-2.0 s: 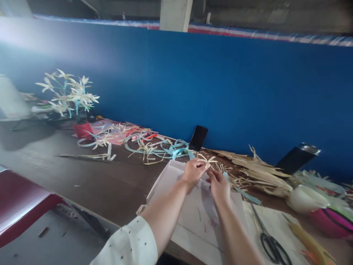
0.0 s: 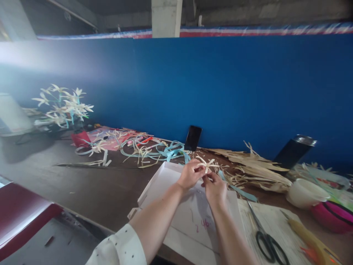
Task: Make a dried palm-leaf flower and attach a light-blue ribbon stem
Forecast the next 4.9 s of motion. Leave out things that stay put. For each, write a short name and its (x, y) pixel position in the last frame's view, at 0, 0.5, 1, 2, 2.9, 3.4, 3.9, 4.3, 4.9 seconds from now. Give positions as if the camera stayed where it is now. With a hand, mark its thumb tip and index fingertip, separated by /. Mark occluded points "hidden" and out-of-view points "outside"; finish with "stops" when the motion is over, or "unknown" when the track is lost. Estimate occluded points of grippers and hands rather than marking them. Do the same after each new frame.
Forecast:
dried palm-leaf flower: (207, 166) (207, 166) (211, 162) (221, 163) (238, 165) (222, 164) (211, 166) (211, 165) (202, 159)
left hand: (208, 170)/(208, 169) (208, 168)/(209, 172) (209, 169)/(209, 164) (210, 176)/(211, 177) (202, 165)/(202, 166) (199, 159)/(201, 160) (199, 159)/(203, 159) (207, 168)/(207, 169) (203, 164)/(202, 167)
right hand: (205, 173)/(203, 176) (204, 172)/(203, 177) (208, 170)/(207, 172) (213, 169)/(215, 170) (223, 168)/(224, 170) (211, 171)/(212, 172) (203, 172)/(203, 175) (205, 171)/(204, 175) (201, 173)/(200, 173)

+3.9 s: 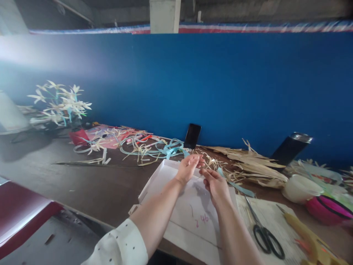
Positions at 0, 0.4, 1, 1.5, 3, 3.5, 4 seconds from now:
dried palm-leaf flower: (210, 163) (211, 162) (201, 156) (198, 153) stops
black-handled scissors: (260, 228) (260, 228) (260, 228) (260, 228) (260, 227) (225, 202) (204, 189)
left hand: (198, 156)/(202, 156) (207, 165)/(206, 166) (203, 161)/(202, 164) (199, 158)/(199, 161) stops
right hand: (203, 169)/(202, 172) (204, 168)/(203, 172) (200, 170)/(199, 170) (199, 171)/(198, 174) (268, 230)/(262, 221) (235, 212)/(225, 198) (209, 186)/(200, 185)

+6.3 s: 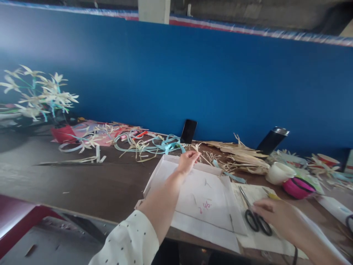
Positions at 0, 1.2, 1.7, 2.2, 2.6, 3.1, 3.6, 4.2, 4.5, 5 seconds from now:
dried palm-leaf flower: (196, 149) (196, 149) (197, 150) (195, 147) (190, 144) (196, 148) (200, 151) (197, 148) stops
black-handled scissors: (252, 213) (248, 206) stops
left hand: (200, 152)/(201, 155) (199, 155)/(200, 157) (199, 156)/(199, 159) (197, 153)/(197, 157) (192, 150)/(192, 153) (195, 152)/(196, 152) (198, 153)/(199, 153) (195, 151)/(196, 152) (194, 153)/(196, 153) (195, 153)/(197, 156)

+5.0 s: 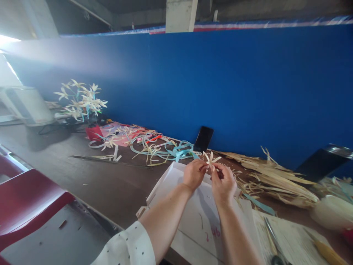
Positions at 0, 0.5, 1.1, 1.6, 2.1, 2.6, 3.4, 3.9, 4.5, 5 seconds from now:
dried palm-leaf flower: (211, 160) (211, 161) (210, 161) (210, 161) (211, 161) (214, 162) (212, 162) (211, 163) (207, 158) (199, 154)
left hand: (207, 166)/(209, 169) (208, 166)/(210, 170) (208, 165)/(210, 169) (206, 166)/(209, 167) (205, 168)/(209, 171) (208, 169)/(212, 171) (206, 168)/(211, 169) (206, 167)/(211, 168) (206, 163)/(207, 165) (201, 161)/(201, 163)

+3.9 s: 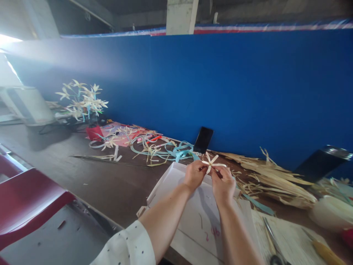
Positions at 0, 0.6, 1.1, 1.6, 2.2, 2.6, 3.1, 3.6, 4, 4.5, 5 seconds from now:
dried palm-leaf flower: (211, 163) (207, 158) (198, 154) (198, 150) (202, 155) (205, 155) (206, 154) (206, 155) (207, 156) (183, 148) (183, 160)
left hand: (206, 167)/(210, 168) (206, 164)/(206, 165) (200, 161)/(200, 163) (202, 157)/(201, 158) (207, 162)/(205, 163) (210, 165)/(207, 160) (209, 158)/(207, 160) (208, 159)/(206, 163) (208, 160)/(208, 165) (187, 152)/(186, 155) (188, 164)/(187, 167)
right hand: (212, 168)/(211, 168) (211, 168)/(213, 162) (209, 171)/(208, 165) (208, 171)/(207, 166) (207, 168)/(204, 165) (208, 168)/(205, 166) (207, 168)/(205, 166) (207, 169)/(204, 167) (207, 169)/(204, 167) (214, 168)/(214, 161) (212, 169)/(209, 166)

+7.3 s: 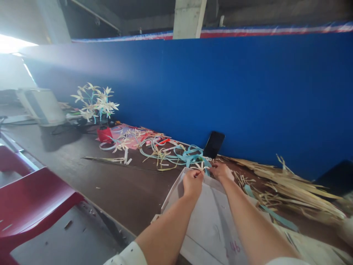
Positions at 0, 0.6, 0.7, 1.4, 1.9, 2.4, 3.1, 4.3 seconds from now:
dried palm-leaf flower: (201, 167) (201, 166) (202, 167) (200, 166) (203, 167) (219, 178) (215, 175) (217, 175)
light-blue ribbon: (206, 163) (221, 144) (225, 145) (271, 177) (234, 203) (231, 207) (228, 205) (232, 208)
left hand: (203, 172)/(204, 177) (202, 172)/(203, 175) (202, 172)/(203, 175) (202, 171)/(202, 174) (205, 172)/(205, 175) (223, 184)/(221, 186) (221, 181)/(218, 185) (221, 182)/(220, 183)
right hand: (209, 167)/(211, 166) (238, 128)/(237, 124) (242, 130)/(242, 125) (329, 138)/outside (227, 177)/(229, 169) (222, 184)/(227, 173) (222, 185)/(222, 185) (225, 184)/(222, 182)

